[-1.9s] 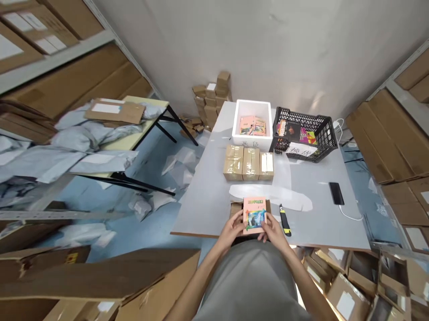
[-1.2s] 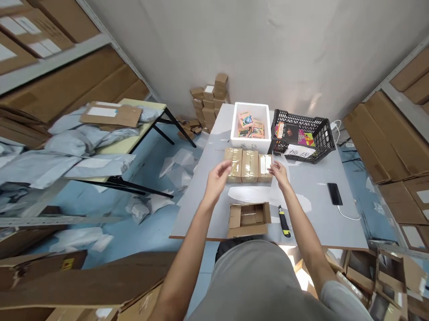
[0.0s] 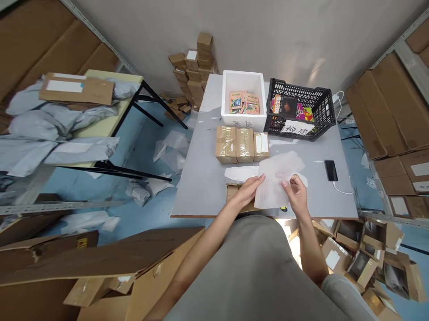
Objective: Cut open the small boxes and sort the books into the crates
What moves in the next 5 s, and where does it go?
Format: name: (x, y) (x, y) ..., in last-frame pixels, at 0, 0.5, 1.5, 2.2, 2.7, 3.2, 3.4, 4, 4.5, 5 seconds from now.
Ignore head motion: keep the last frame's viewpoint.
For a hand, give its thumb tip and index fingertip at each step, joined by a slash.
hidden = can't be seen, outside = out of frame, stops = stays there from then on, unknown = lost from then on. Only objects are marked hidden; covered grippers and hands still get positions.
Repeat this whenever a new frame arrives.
white foam wrapping sheet: (278, 180) (246, 188) (249, 219) (241, 220) (246, 221) (246, 214) (248, 223) (269, 206) (256, 204) (241, 199)
left hand: (264, 174)/(267, 179) (234, 181)/(231, 176) (236, 193)/(232, 187) (233, 188)/(231, 184) (232, 196)/(231, 185) unknown
right hand: (283, 182)/(283, 182) (272, 189)/(274, 190) (283, 183)/(285, 183) (263, 197)/(261, 190) (268, 189)/(268, 189) (272, 194)/(275, 199) (279, 200)/(272, 203) (278, 202)/(280, 205) (263, 199)/(266, 204) (257, 197)/(257, 198)

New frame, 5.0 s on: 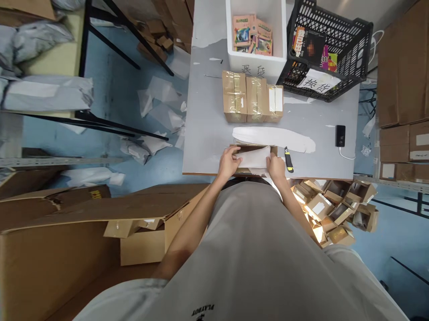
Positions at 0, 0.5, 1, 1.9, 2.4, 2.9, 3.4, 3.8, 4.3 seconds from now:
open small cardboard box: (253, 158) (253, 158) (253, 158) (313, 186) (395, 226) hidden hidden hidden hidden
white foam wrapping sheet: (253, 159) (253, 156) (255, 156) (302, 182) (370, 214) hidden hidden hidden hidden
left hand: (240, 158)/(240, 149) (246, 159)/(251, 161) (226, 151)/(227, 151) (287, 170)/(282, 169) (373, 204)/(366, 202) (332, 203)/(324, 201) (278, 181)/(271, 177) (242, 146)/(235, 138) (256, 113)/(239, 96)
right hand: (268, 158)/(267, 159) (256, 161)/(257, 157) (282, 153)/(278, 155) (319, 184)/(314, 181) (363, 226)/(360, 224) (331, 202)/(330, 203) (300, 171)/(298, 170) (265, 157)/(263, 157) (254, 141)/(254, 142)

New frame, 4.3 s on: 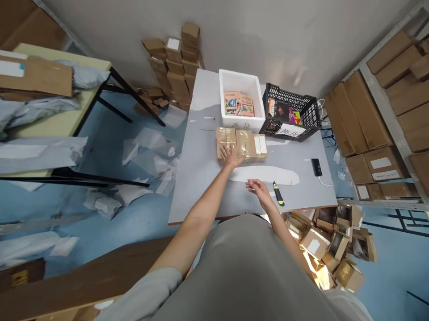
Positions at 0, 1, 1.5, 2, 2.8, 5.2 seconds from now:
long taped cardboard box: (227, 144) (242, 186) (244, 194) (244, 192) (242, 195) (238, 197)
left hand: (247, 156)/(231, 144) (235, 205)/(235, 196) (233, 211)/(225, 189) (233, 203)/(227, 196) (222, 203)/(224, 201) (217, 202)/(220, 199)
right hand: (248, 181)/(248, 181) (261, 183)/(260, 182) (264, 195)/(263, 194) (256, 200)/(257, 192) (262, 197)/(259, 197) (257, 197)/(254, 201)

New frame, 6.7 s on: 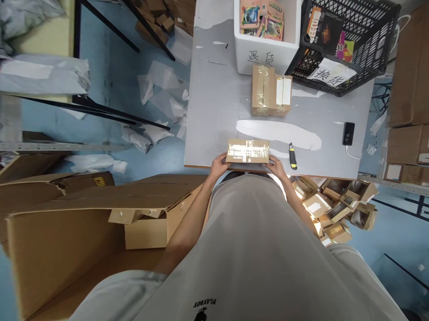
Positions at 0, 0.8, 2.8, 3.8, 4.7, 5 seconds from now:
long taped cardboard box: (248, 152) (245, 155) (254, 141) (260, 141) (252, 147) (252, 147)
left hand: (230, 163)/(232, 155) (226, 162)/(229, 158) (236, 144)/(235, 138) (241, 148)/(241, 147) (252, 114)/(243, 103) (260, 106)/(249, 96)
right hand: (262, 163)/(262, 155) (262, 167)/(259, 164) (268, 144)/(267, 146) (264, 151)/(269, 141) (280, 112)/(290, 113) (278, 109)/(284, 108)

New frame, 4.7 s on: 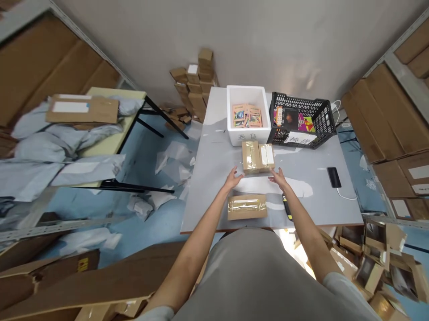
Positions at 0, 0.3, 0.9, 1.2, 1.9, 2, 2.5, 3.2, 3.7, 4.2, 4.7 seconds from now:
plain taped cardboard box: (251, 157) (250, 156) (232, 152) stops
small cardboard box with white label: (266, 158) (266, 157) (248, 153) stops
black and yellow utility knife: (287, 207) (287, 207) hidden hidden (278, 208) (274, 207) (236, 210) (238, 211) (238, 209) (252, 204) (283, 202)
left hand: (246, 174)/(238, 166) (251, 167)/(243, 160) (231, 162)/(228, 154) (227, 172)/(219, 165) (238, 209)/(236, 199) (238, 211)/(236, 199) (239, 215)/(239, 201) (240, 216)/(240, 201) (241, 214)/(240, 199) (238, 212)/(238, 198) (237, 211)/(236, 198)
right hand: (269, 169)/(279, 166) (268, 166)/(273, 163) (248, 163)/(253, 160) (261, 172)/(265, 170) (279, 199)/(281, 197) (274, 198)/(276, 195) (243, 211)/(242, 207) (245, 212)/(241, 207) (240, 209)/(239, 206) (253, 205)/(253, 206) (278, 203)/(275, 204)

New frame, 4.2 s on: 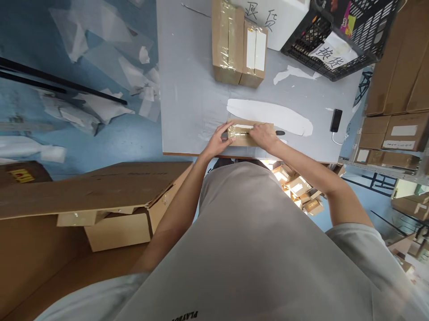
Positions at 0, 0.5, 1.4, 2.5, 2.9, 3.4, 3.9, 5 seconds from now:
long taped cardboard box: (249, 134) (252, 133) (252, 134) (254, 134) (253, 134) (254, 137) (254, 136) (260, 139)
black and yellow utility knife: (263, 131) (290, 136) (278, 138) (246, 145) (243, 140) (244, 151) (243, 153) (274, 141)
left hand: (236, 139)/(233, 123) (235, 138)/(230, 123) (230, 137)/(225, 127) (242, 127)/(238, 125) (238, 127)/(238, 125) (236, 128)/(238, 126) (236, 126)/(236, 125) (242, 142)/(239, 126)
right hand: (255, 134)/(252, 136) (281, 137)/(275, 138) (265, 132)/(268, 136) (244, 144)/(242, 146) (242, 143)/(240, 146) (243, 153)/(242, 155) (245, 156)/(242, 157) (269, 139)/(268, 143)

